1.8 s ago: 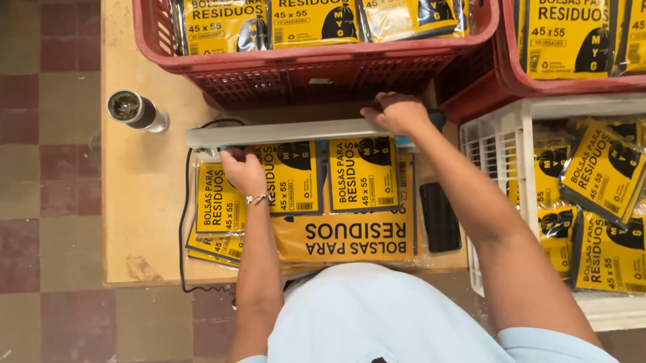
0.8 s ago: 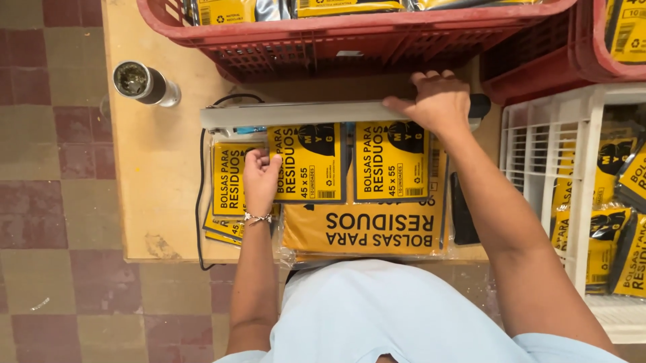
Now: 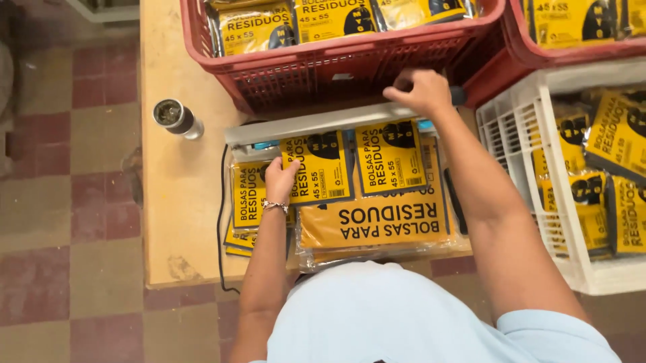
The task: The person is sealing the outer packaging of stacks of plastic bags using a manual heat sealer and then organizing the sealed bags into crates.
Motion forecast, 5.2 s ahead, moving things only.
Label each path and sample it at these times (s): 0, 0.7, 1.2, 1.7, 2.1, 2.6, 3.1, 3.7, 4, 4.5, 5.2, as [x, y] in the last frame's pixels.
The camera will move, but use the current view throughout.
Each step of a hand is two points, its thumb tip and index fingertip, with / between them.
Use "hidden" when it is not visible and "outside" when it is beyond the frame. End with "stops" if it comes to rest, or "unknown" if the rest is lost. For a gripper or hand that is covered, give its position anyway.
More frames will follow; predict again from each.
white heat sealer lever with dark grip: [343, 117] [364, 98] stops
small yellow pack of trash bags: [316, 167] [358, 167] [442, 193] [510, 209] [515, 206] outside hidden hidden hidden hidden hidden
small yellow pack of trash bags: [390, 157] [394, 155] [457, 189] [527, 207] [529, 206] hidden hidden hidden hidden hidden hidden
small yellow pack of trash bags: [254, 193] [254, 193] [254, 193] [254, 193] [254, 193] [254, 193] [266, 191] [288, 216] [339, 212] [321, 179] [313, 167]
small yellow pack of trash bags: hidden hidden hidden hidden hidden hidden hidden [293, 197] [361, 206] [382, 167] [383, 162]
left hand: [298, 161]/[291, 168] [341, 180]/[331, 161] [416, 174]/[414, 160] [497, 166]/[498, 161] [494, 167]/[488, 168] [378, 198]/[375, 194] [254, 189]/[231, 194] [275, 224]/[259, 219] [304, 199]/[305, 192] [285, 157]/[289, 164] [273, 147]/[271, 151]
right hand: [386, 89]/[396, 90] [390, 167]/[396, 150] [465, 204]/[476, 185] [542, 212]/[549, 205] [556, 226]/[565, 209] outside [525, 141]/[520, 124] [321, 188]/[312, 173] [370, 193]/[370, 189] [406, 141]/[409, 138] [415, 135]/[424, 130]

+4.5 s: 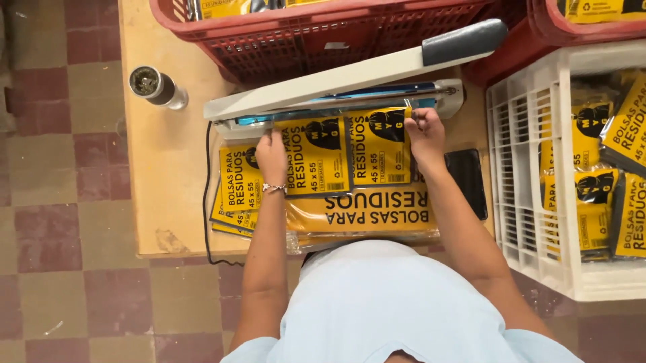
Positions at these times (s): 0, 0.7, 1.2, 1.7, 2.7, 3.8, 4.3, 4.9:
white heat sealer lever with dark grip: [355, 74] [355, 74] [355, 74] [355, 74] [332, 98] [338, 95] [336, 97] [348, 78]
small yellow pack of trash bags: [314, 156] [304, 144] [304, 142] [298, 143] [298, 143] [302, 148] stops
left hand: [276, 131]/[282, 137] [263, 119]/[261, 123] [276, 126]/[261, 124] [387, 175]/[378, 140] [387, 173]/[388, 139] [282, 141]/[265, 136] [276, 144]/[269, 137] [278, 149]/[268, 137]
right hand: [407, 120]/[411, 117] [420, 112]/[431, 107] [413, 113]/[418, 109] [416, 111]/[423, 108] [383, 77]/[394, 68] [382, 82]/[400, 72] [376, 87]/[396, 72] [380, 112]/[393, 107]

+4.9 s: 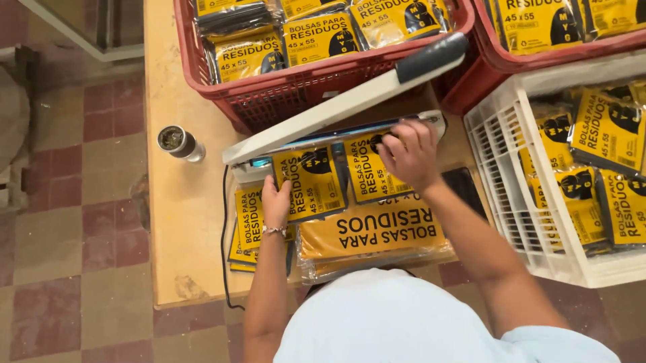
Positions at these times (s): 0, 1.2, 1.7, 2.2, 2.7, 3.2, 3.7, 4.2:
small yellow pack of trash bags: [309, 183] [513, 189] hidden hidden hidden hidden hidden hidden
small yellow pack of trash bags: [378, 166] [507, 170] hidden hidden hidden hidden hidden hidden
small yellow pack of trash bags: [255, 214] [255, 214] [255, 214] [265, 213] [262, 220] [314, 218] [309, 228] [318, 196]
small yellow pack of trash bags: hidden hidden hidden hidden [266, 209] [332, 208] [426, 199] [386, 193]
left hand: [291, 183]/[280, 175] [475, 187]/[466, 164] [288, 202]/[281, 198] [251, 206]/[244, 207] [240, 233]/[225, 225] [272, 220]/[271, 213] [274, 245]/[281, 241] [286, 178]/[288, 181]
right hand: [377, 140]/[387, 134] [561, 213]/[566, 187] [527, 160]/[528, 139] [489, 183]/[492, 168] [302, 193]/[291, 177] [378, 190]/[371, 190] [471, 180]/[464, 179] [407, 151]/[400, 154]

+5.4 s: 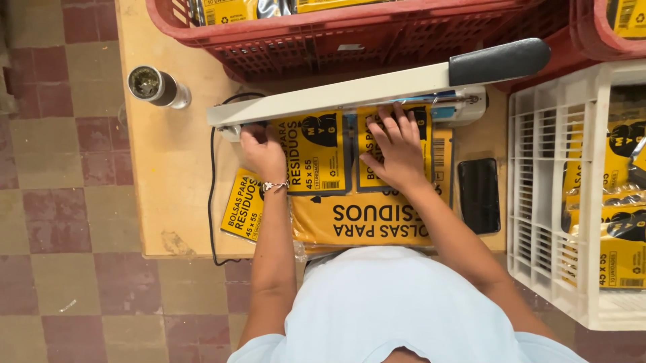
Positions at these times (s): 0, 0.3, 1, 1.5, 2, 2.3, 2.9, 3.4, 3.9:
white heat sealer lever with dark grip: [378, 87] [378, 87] [350, 100] [345, 103] [349, 102] [350, 105] [350, 107] [347, 116] [370, 93]
small yellow pack of trash bags: [310, 153] [310, 152] [313, 153] [311, 155] [312, 155] [312, 155] [311, 157] [309, 161] [315, 194]
left hand: [270, 127]/[263, 132] [269, 129]/[263, 132] [267, 129]/[260, 133] [281, 141]/[265, 141] [285, 155]/[271, 151] [286, 155]/[274, 150] [288, 150]/[275, 145] [292, 158]/[283, 146] [297, 199]/[296, 195]
right hand: [360, 154]/[367, 121] [367, 151]/[373, 129] [416, 78]/[430, 71] [394, 88]/[424, 78] [396, 87]/[426, 80] [395, 91]/[428, 77] [390, 91]/[426, 79] [444, 84]/[439, 82] [398, 156]/[415, 142]

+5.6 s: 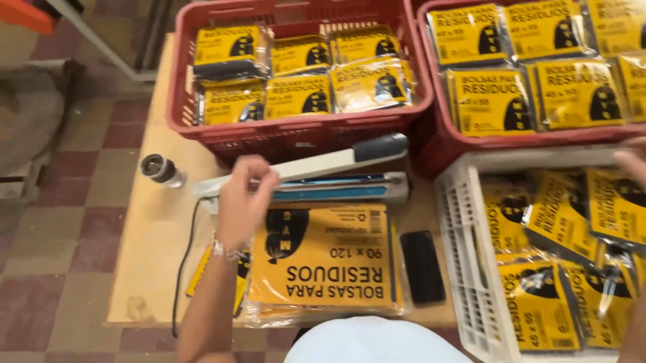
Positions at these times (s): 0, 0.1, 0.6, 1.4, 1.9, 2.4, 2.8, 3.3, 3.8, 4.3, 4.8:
small yellow pack of trash bags: [217, 277] [217, 277] [217, 277] [227, 273] [271, 273] [311, 240] stops
left hand: [276, 174]/[267, 168] [249, 132]/[241, 129] [222, 213]/[225, 213] [207, 260]/[205, 254] [244, 258]/[244, 260] [221, 75]/[219, 85] [196, 57]/[207, 81] [202, 54]/[203, 81] [191, 53]/[202, 81] [183, 52]/[201, 80] [181, 51]/[202, 84]
right hand: [614, 154]/[622, 142] [542, 157]/[548, 135] [306, 283]/[301, 276] [259, 272]/[262, 249] [288, 248]/[294, 208] [305, 207]/[309, 197] [236, 56]/[268, 71] [237, 48]/[268, 67] [220, 30]/[250, 51] [230, 41]/[247, 52] [234, 37]/[243, 44]

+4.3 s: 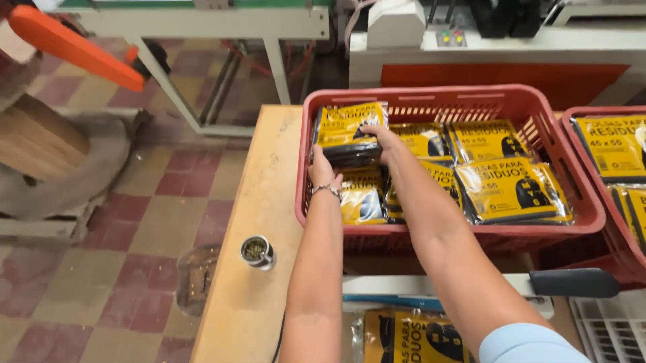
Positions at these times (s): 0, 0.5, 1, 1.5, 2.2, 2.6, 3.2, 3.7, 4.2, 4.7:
small yellow pack of trash bags: [429, 343] [429, 343] [429, 343] [429, 343] [429, 343] [434, 362] outside [481, 362] [478, 348] [478, 345]
stack of yellow trash bag packs: [350, 131] [349, 132] [398, 117] outside outside stops
small yellow pack of trash bags: hidden hidden hidden hidden outside outside outside [393, 348] [385, 338] [396, 340]
left hand: [317, 139]/[317, 161] [316, 138]/[316, 165] [309, 131]/[336, 149] outside [300, 338]/[282, 333] [299, 348]/[297, 341] outside [361, 312]/[361, 310] [348, 301]/[345, 303] outside/[416, 328]
right hand: [356, 128]/[362, 135] [357, 123]/[359, 128] [434, 112]/[438, 111] outside/[302, 348] [387, 342]/[388, 325] [450, 352]/[472, 342] outside [510, 318]/[512, 315] [467, 338]/[481, 314] outside/[459, 329]

